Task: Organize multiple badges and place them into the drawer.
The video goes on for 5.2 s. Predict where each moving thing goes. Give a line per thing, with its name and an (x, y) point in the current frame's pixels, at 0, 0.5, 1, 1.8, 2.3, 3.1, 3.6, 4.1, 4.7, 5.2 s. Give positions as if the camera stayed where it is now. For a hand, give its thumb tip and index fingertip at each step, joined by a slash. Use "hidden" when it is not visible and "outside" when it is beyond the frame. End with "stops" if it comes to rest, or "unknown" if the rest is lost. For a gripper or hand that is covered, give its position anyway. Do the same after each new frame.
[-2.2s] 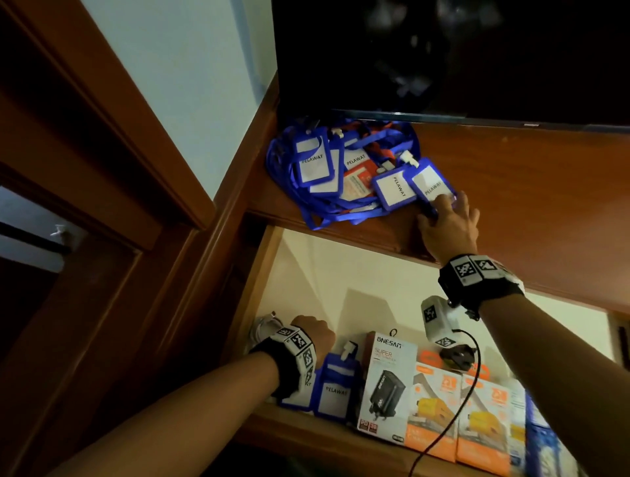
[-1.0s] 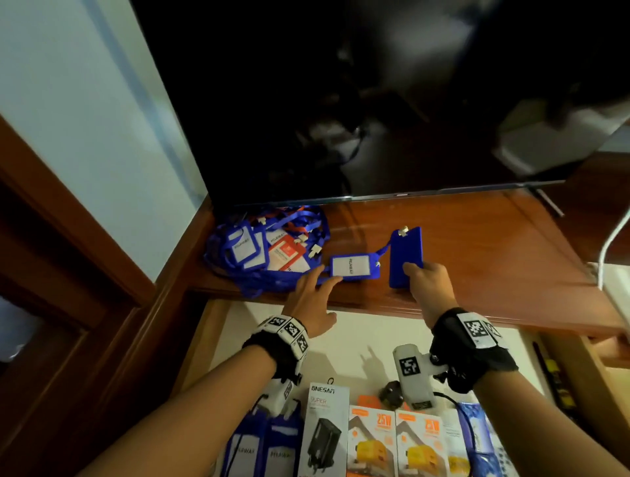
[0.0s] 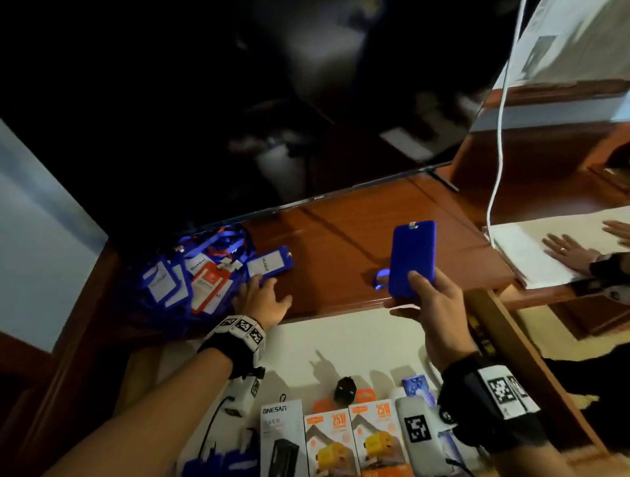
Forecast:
blue PELAWAT badge with lanyard: (412, 259) (363, 348) (321, 371) (229, 366) (244, 347) (279, 398) (278, 399) (283, 394) (276, 376) (260, 361)
left hand: (291, 296)/(276, 280) (364, 320)/(363, 313) (328, 335)/(333, 333) (221, 334)/(229, 322) (226, 330)/(228, 315) (224, 413)/(257, 377) (229, 442)/(256, 386) (250, 409)/(256, 398) (241, 373)/(239, 387) (241, 357)/(243, 370)
right hand: (412, 273)/(399, 263) (373, 394)/(355, 332) (348, 348)/(341, 338) (275, 336)/(275, 358) (257, 367)/(265, 390) (308, 390)/(286, 377) (307, 401)/(292, 362) (303, 387)/(297, 368) (293, 370)/(300, 385) (266, 393)/(267, 411)

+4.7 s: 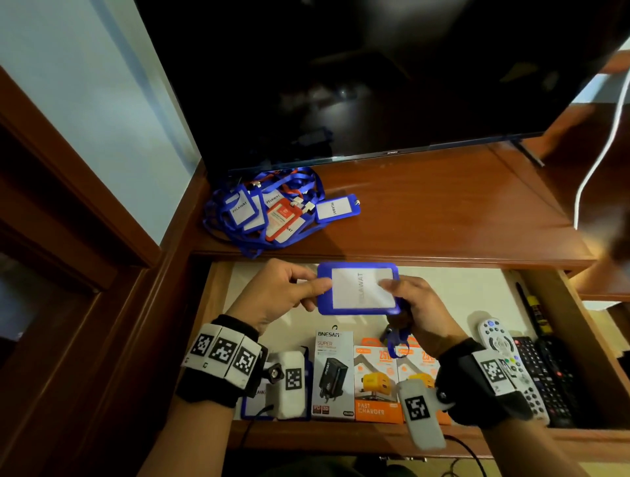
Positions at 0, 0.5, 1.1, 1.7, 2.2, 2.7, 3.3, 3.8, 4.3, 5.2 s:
blue PELAWAT badge with lanyard: (358, 288) (345, 274) (382, 351) (371, 324) (335, 305) (341, 365) (344, 281) (295, 289) (255, 374) (259, 383)
blue PELAWAT badge with lanyard: (337, 208) (337, 208) (337, 208) (337, 208) (337, 208) (337, 208) (337, 208) (337, 208) (335, 207) (378, 200)
left hand: (328, 280)/(326, 290) (326, 270)/(324, 282) (350, 329)/(347, 327) (328, 314)/(334, 327) (305, 301)/(303, 316) (315, 340)/(304, 345) (307, 287)/(319, 274) (265, 290)/(268, 296) (260, 349)/(258, 352) (287, 308)/(286, 292)
right hand: (376, 284)/(377, 302) (353, 296)/(352, 311) (384, 316)/(395, 320) (371, 319)/(375, 328) (332, 330)/(331, 351) (346, 314)/(350, 329) (327, 298)/(334, 317) (319, 297)/(313, 301) (342, 200)/(374, 204) (386, 198)/(385, 200)

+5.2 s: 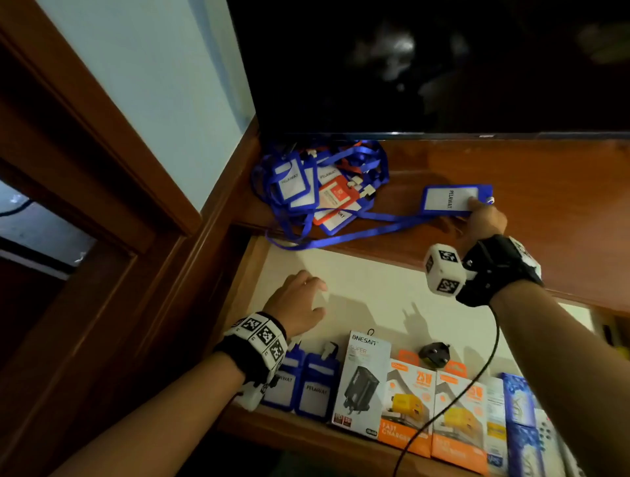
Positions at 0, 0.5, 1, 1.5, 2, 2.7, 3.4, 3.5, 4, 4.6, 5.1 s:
blue PELAWAT badge with lanyard: (456, 200) (479, 316) (505, 389) (438, 360) (399, 318) (405, 410) (399, 324) (400, 325) (418, 319) (396, 335) (366, 291)
left hand: (324, 308)/(325, 287) (477, 319)/(467, 279) (504, 379)/(514, 350) (433, 341)/(449, 317) (402, 288)/(418, 270) (376, 367)/(392, 365) (367, 297)/(375, 273) (366, 284)/(377, 279) (357, 276)/(374, 287) (369, 333)/(365, 333) (345, 292)/(344, 291)
right hand: (466, 199)/(464, 201) (486, 296)/(510, 299) (554, 366)/(579, 339) (527, 330)/(535, 321) (421, 307)/(413, 304) (404, 354)/(419, 386) (424, 305)/(403, 333) (415, 315)/(402, 329) (439, 315)/(429, 332) (409, 328)/(405, 346) (374, 348)/(374, 368)

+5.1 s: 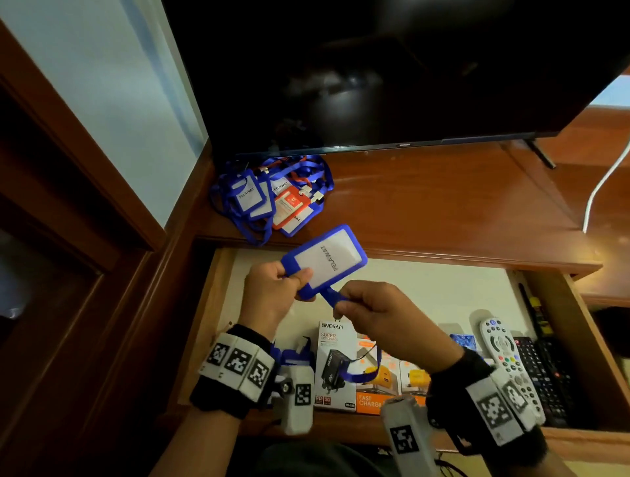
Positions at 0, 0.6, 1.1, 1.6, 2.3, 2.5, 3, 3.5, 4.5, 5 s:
blue PELAWAT badge with lanyard: (325, 262) (361, 310) (306, 250) (360, 334) (392, 273) (375, 277) (292, 349) (287, 365) (297, 369) (297, 369)
blue PELAWAT badge with lanyard: (247, 193) (247, 193) (247, 193) (247, 193) (247, 193) (247, 193) (247, 193) (247, 193) (240, 177) (216, 127)
left hand: (308, 269)/(308, 270) (333, 301)/(339, 290) (288, 261)/(291, 261) (332, 319)/(341, 316) (345, 284)/(354, 269) (333, 290)/(341, 279) (289, 336)/(278, 340) (300, 341)/(297, 333) (255, 187)/(224, 176) (214, 143)/(219, 148)
right hand: (337, 302)/(338, 318) (359, 281)/(369, 295) (311, 292)/(322, 316) (354, 292)/(364, 310) (361, 300)/(367, 312) (355, 308)/(353, 325) (356, 243)/(358, 233) (340, 244)/(359, 223) stops

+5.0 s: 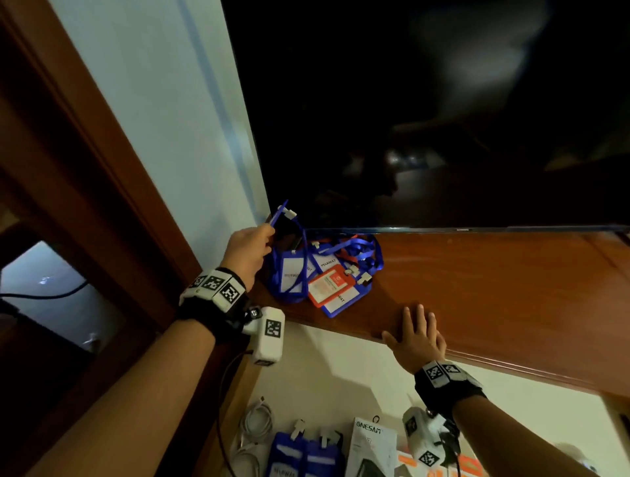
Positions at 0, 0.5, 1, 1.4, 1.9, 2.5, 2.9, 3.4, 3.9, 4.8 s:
blue PELAWAT badge with lanyard: (277, 216) (329, 170) (339, 232) (397, 340) (384, 374) (373, 323) (376, 360) (394, 367) (369, 305) (400, 322)
left hand: (273, 230)/(276, 235) (309, 189)/(319, 179) (321, 266)/(332, 236) (385, 371)/(383, 305) (406, 356)/(404, 346) (367, 294)/(366, 287) (351, 342)/(371, 327) (364, 356)/(350, 355) (341, 300)/(338, 311) (362, 317)/(370, 321)
right hand: (384, 329)/(406, 308) (319, 252)/(355, 213) (402, 287)/(395, 273) (428, 318)/(435, 350) (411, 356)/(425, 355) (396, 340)/(400, 356) (404, 349)/(401, 364) (411, 352)/(407, 363) (391, 370)/(393, 395) (389, 357)/(403, 385)

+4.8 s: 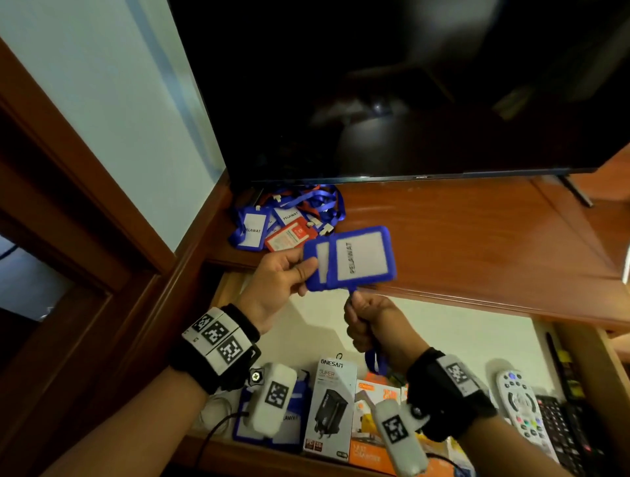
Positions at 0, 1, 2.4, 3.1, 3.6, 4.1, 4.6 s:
blue PELAWAT badge with lanyard: (349, 259) (336, 277) (252, 410) stops
red badge with lanyard: (291, 236) (291, 236) (288, 237) (306, 218) (341, 252) (320, 268) (340, 272)
left hand: (316, 259)/(324, 262) (305, 280)/(317, 264) (263, 385)/(259, 366) (292, 251)/(274, 220) (337, 254)/(344, 244) (323, 266)/(331, 254) (342, 266)/(346, 254)
right hand: (344, 295)/(356, 319) (323, 303)/(324, 319) (285, 240)/(318, 215) (317, 211)/(313, 191) (391, 203)/(383, 177) (394, 263)/(401, 271) (361, 266)/(351, 263)

